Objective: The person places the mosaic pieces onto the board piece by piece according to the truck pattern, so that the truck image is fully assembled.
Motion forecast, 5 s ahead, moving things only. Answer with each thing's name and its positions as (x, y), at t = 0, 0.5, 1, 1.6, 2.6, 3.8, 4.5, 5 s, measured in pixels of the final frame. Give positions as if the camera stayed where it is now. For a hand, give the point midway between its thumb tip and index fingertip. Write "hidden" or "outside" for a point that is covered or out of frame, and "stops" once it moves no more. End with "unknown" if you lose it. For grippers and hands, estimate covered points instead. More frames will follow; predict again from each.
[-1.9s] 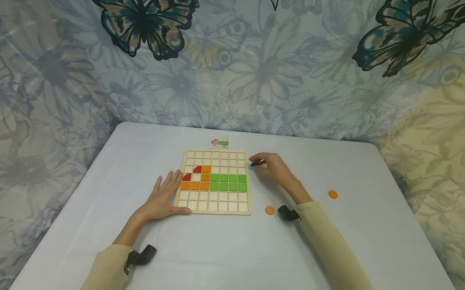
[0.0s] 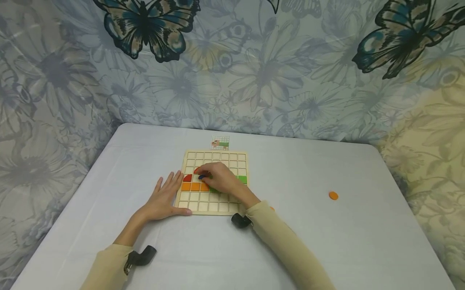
orange round mosaic piece: (272, 209) (272, 209) (272, 209) (272, 209) (272, 209) (272, 209) (266, 208) (250, 200)
right hand: (204, 177) (198, 178) (199, 178) (209, 183) (255, 191) (274, 212) (270, 210) (255, 202)

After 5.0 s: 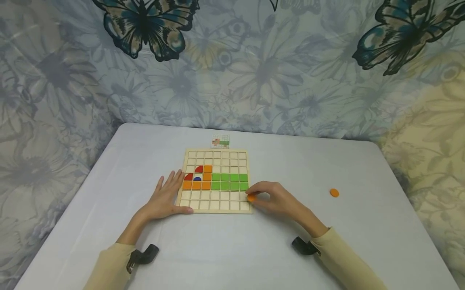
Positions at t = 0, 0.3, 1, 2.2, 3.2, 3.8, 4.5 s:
orange round mosaic piece: (251, 198) (238, 199) (218, 196) (196, 194) stops
right hand: (256, 200) (242, 202) (221, 199) (198, 196) (199, 195) (219, 187) (257, 179)

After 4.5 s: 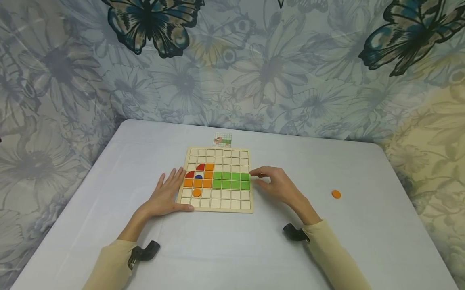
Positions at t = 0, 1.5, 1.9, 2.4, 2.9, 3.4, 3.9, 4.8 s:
orange round mosaic piece: (336, 194) (336, 194) (336, 194) (337, 194) (334, 193) (320, 191) (306, 188) (268, 186)
right hand: (259, 179) (338, 189) (346, 195) (345, 196) (340, 194) (326, 192) (311, 190) (272, 188)

